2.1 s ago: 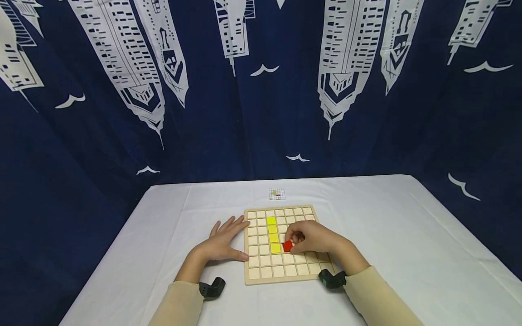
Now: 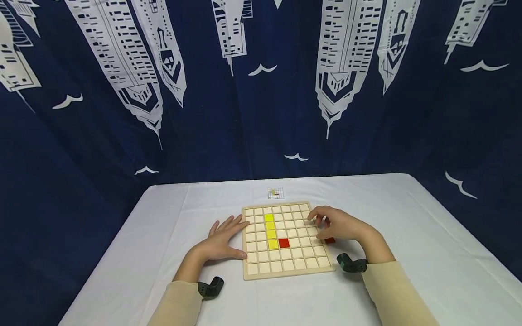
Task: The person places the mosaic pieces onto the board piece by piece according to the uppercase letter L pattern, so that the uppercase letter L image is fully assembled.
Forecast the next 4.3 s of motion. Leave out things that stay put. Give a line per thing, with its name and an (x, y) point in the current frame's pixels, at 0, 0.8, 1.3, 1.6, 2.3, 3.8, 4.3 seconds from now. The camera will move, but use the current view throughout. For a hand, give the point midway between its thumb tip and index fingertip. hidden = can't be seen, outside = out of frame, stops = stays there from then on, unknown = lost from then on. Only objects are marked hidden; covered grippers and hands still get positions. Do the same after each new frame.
red square mosaic tile: (329, 240) (328, 238) (328, 237) (328, 236) (322, 232) (295, 242) (294, 242)
right hand: (318, 229) (333, 238) (335, 239) (335, 238) (328, 235) (301, 243) (300, 243)

